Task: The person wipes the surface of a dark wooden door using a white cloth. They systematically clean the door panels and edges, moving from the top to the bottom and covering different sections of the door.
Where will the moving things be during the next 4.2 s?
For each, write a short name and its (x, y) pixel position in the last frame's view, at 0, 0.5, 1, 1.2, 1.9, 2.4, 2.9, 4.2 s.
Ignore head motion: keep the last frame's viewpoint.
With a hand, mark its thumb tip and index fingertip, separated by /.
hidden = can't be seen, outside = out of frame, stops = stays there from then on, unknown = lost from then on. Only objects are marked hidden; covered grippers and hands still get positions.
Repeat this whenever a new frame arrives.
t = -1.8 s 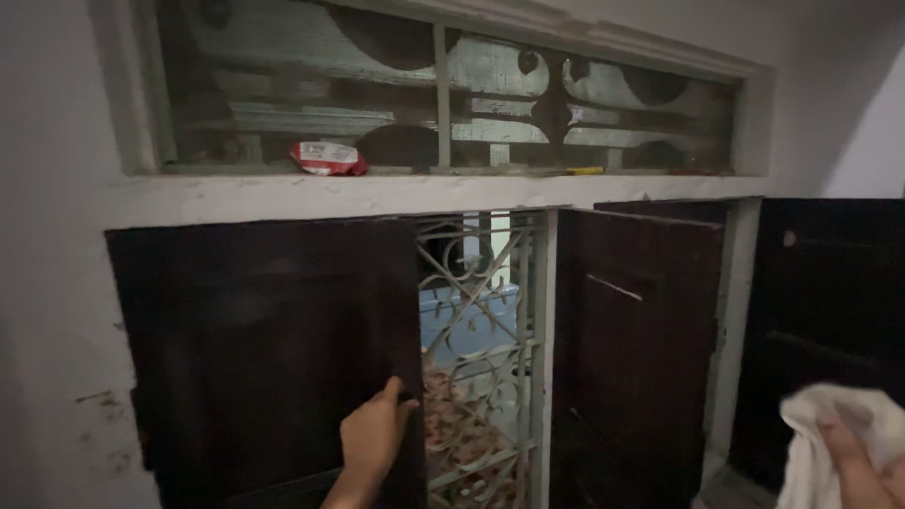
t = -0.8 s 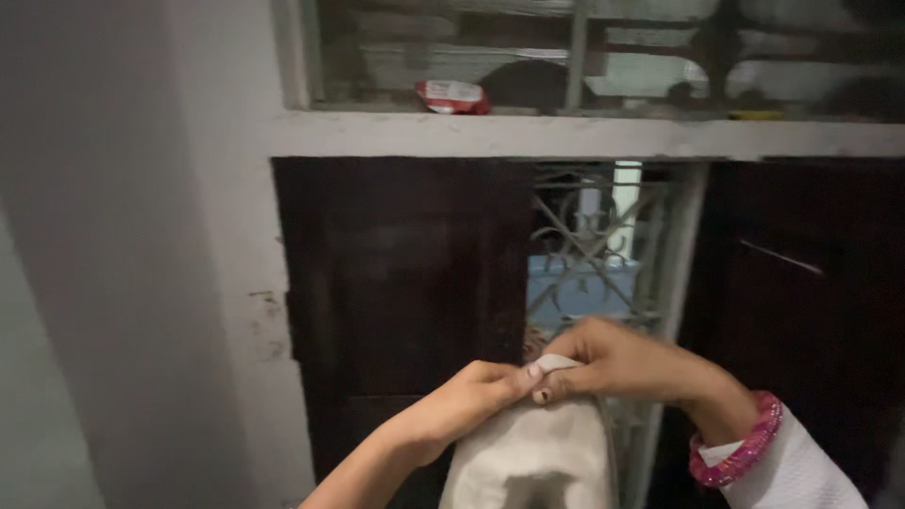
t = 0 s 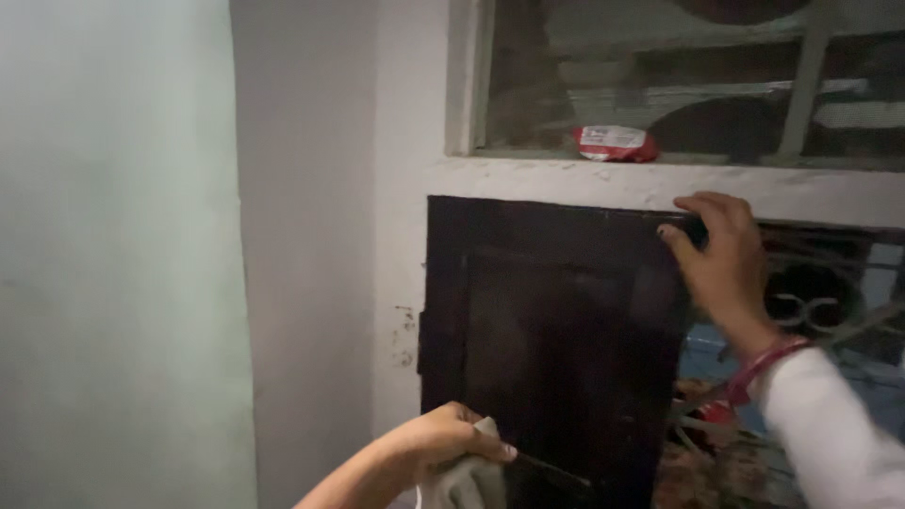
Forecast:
white cloth: (464, 481) (423, 508) (414, 488) (410, 480) (606, 321) (611, 276) (599, 280) (474, 286)
dark wooden shutter door: (552, 389) (556, 393) (541, 394) (528, 394) (494, 342) (519, 331) (503, 332) (584, 317)
left hand: (507, 453)/(498, 456) (459, 473)/(451, 484) unknown
right hand: (666, 232)/(681, 207) (652, 213)/(672, 225) (653, 197)/(666, 220) (646, 201)/(654, 214) (637, 208)/(618, 214) (707, 196)/(642, 209) (712, 179)/(634, 191) (731, 233)/(688, 224)

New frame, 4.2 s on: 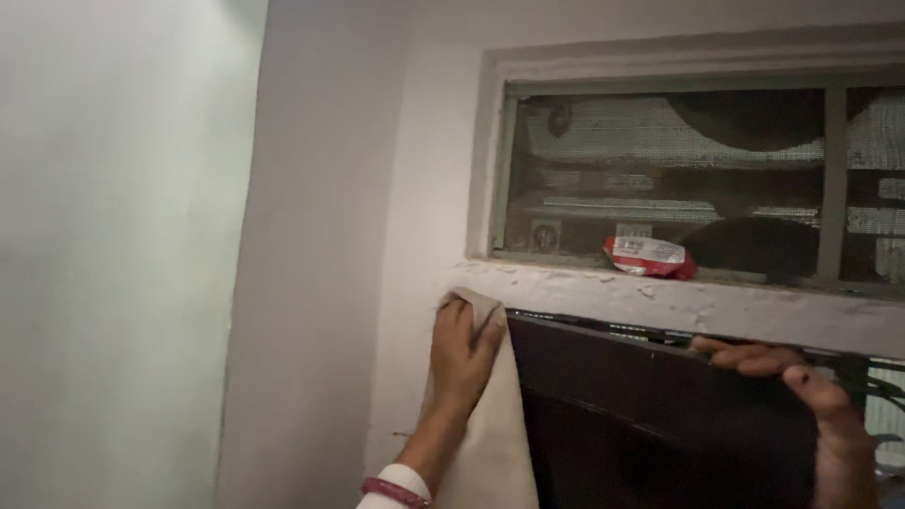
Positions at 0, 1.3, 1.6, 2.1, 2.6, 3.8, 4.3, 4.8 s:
white cloth: (488, 424) (601, 437) (533, 455) (496, 474) (581, 504) outside outside outside
dark wooden shutter door: (622, 474) (595, 494) (608, 508) outside outside outside outside outside
left hand: (498, 324)/(481, 307) (644, 362)/(626, 336) (545, 346)/(519, 334) (507, 363)/(481, 342) (696, 467)/(660, 405) (524, 384)/(483, 354) (529, 453)/(491, 420) (611, 499)/(571, 445)
right hand: (792, 384)/(734, 366) (749, 365)/(712, 354) (757, 372)/(717, 361) (749, 368)/(718, 362) (750, 366)/(710, 357) (776, 383)/(731, 381) (786, 381)/(733, 377) (770, 381)/(720, 377)

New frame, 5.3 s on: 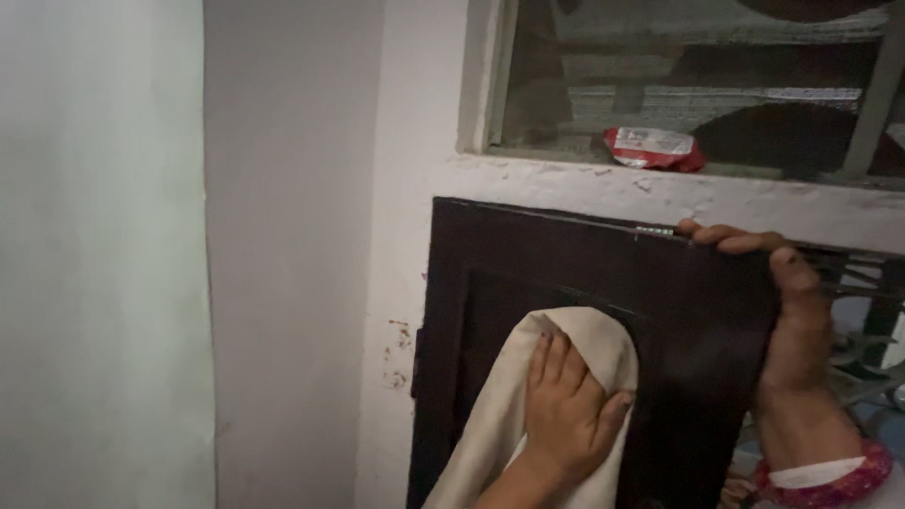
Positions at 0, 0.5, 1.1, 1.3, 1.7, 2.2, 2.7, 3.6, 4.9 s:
white cloth: (537, 410) (519, 396) (494, 426) (479, 451) (469, 477) (488, 413) (485, 399) (436, 501) (631, 435)
dark wooden shutter door: (580, 410) (596, 408) (582, 416) (575, 415) (571, 415) (590, 416) (574, 396) (562, 410) (603, 401)
left hand: (628, 396)/(604, 371) (585, 367)/(555, 327) (536, 370)/(511, 332) (529, 404)/(506, 361) (519, 429)/(496, 391) (526, 302)/(485, 268) (499, 296)/(453, 283) (470, 438)/(450, 427) (720, 417)/(689, 355)
right hand: (780, 251)/(725, 251) (795, 250)/(743, 254) (805, 255)/(738, 262) (806, 260)/(736, 262) (802, 267)/(737, 267) (818, 266)/(751, 267) (780, 283)/(728, 268) (765, 268)/(719, 271) (765, 274)/(738, 258)

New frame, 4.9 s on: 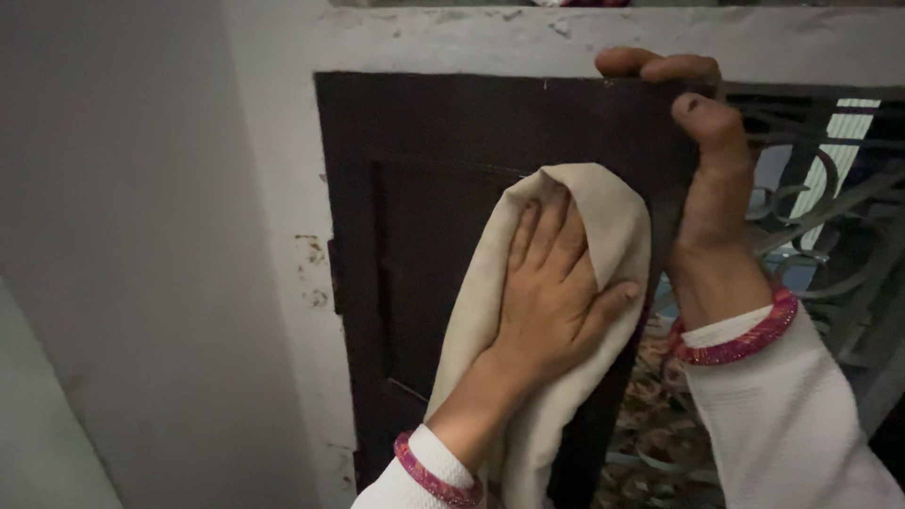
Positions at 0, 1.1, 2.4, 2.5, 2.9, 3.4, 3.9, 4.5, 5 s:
white cloth: (537, 325) (468, 419) (414, 388) (412, 398) (437, 396) (400, 364) (396, 384) (399, 410) (442, 405)
dark wooden shutter door: (495, 297) (477, 306) (484, 320) (484, 328) (477, 331) (498, 325) (491, 335) (486, 331) (482, 325)
left hand: (630, 293)/(601, 229) (526, 417)/(505, 377) (442, 283)/(388, 247) (449, 293)/(397, 261) (520, 329)/(495, 288) (455, 280)/(429, 242) (445, 317)/(416, 288) (453, 373)/(426, 345) (522, 379)/(499, 335)
right hand: (685, 109)/(654, 91) (576, 349)/(568, 347) (604, 351)/(587, 362) (595, 355)/(578, 362) (583, 363)/(569, 347) (611, 355)/(596, 352) (608, 365)/(592, 365) (605, 368)/(586, 369) (604, 360)/(589, 352)

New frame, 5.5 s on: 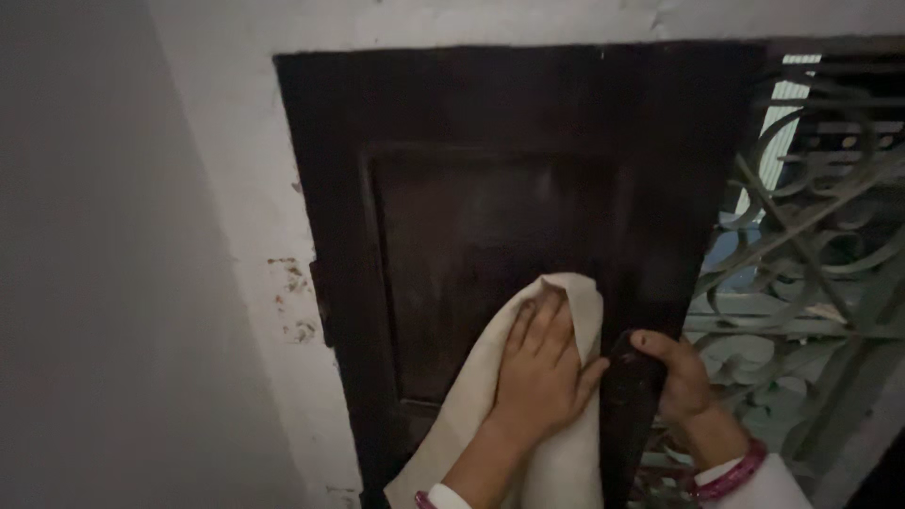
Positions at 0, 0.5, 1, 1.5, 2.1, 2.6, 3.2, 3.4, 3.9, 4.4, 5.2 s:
white cloth: (516, 403) (499, 460) (506, 488) (486, 497) outside outside (354, 412) (369, 430) (354, 494) outside (447, 426)
dark wooden shutter door: (502, 311) (494, 305) (502, 303) (507, 304) (518, 304) (526, 308) (521, 314) (524, 312) (525, 307) (515, 313) (522, 306)
left hand: (605, 362)/(575, 317) (561, 456)/(556, 414) (544, 475)/(551, 450) (489, 464)/(500, 432) (429, 422)/(428, 396) (361, 366)/(367, 360) (422, 289)/(404, 278) (427, 322)/(409, 350) (372, 352)/(345, 358) (367, 428)/(349, 439) (463, 342)/(427, 298)
right hand: (642, 334)/(624, 329) (635, 335)/(616, 338) (639, 333)/(616, 337) (639, 335)/(618, 334) (648, 333)/(627, 332) (656, 338)/(634, 345) (659, 349)/(638, 357) (664, 346)/(643, 355) (659, 341)/(639, 351) (643, 338)/(619, 341) (660, 331)/(635, 328)

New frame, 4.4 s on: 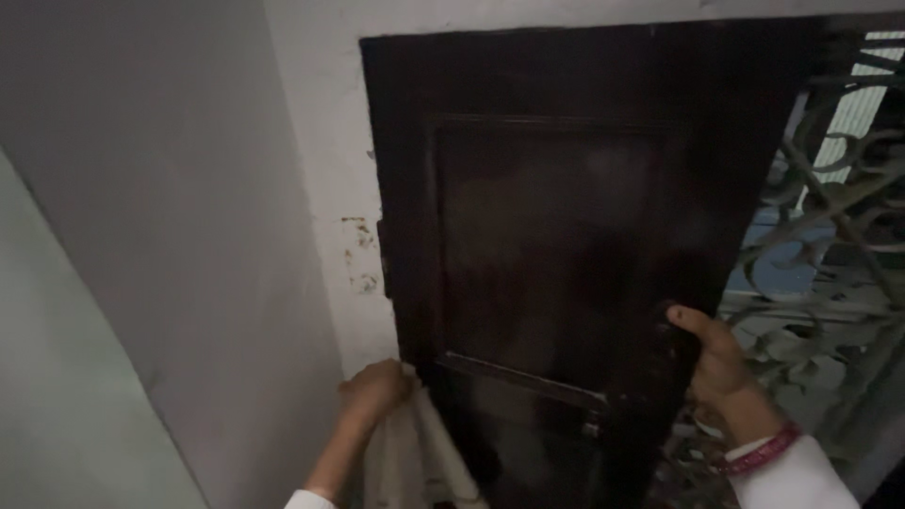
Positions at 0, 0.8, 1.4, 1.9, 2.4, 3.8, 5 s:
white cloth: (414, 452) (490, 372) (501, 353) (568, 340) (557, 394) (569, 504) (714, 439)
dark wooden shutter door: (559, 280) (565, 275) (560, 277) (539, 272) (531, 273) (521, 267) (574, 270)
left hand: (416, 372)/(399, 381) (509, 300)/(480, 260) (545, 291)/(512, 261) (660, 301)/(635, 255) (617, 368)/(616, 334) (569, 430)/(558, 432) (666, 398)/(680, 400)
right hand: (677, 311)/(654, 314) (694, 308)/(671, 305) (687, 312)/(673, 309) (664, 303)/(640, 288) (652, 303)/(626, 287) (585, 408)/(530, 385) (710, 398)/(770, 357)

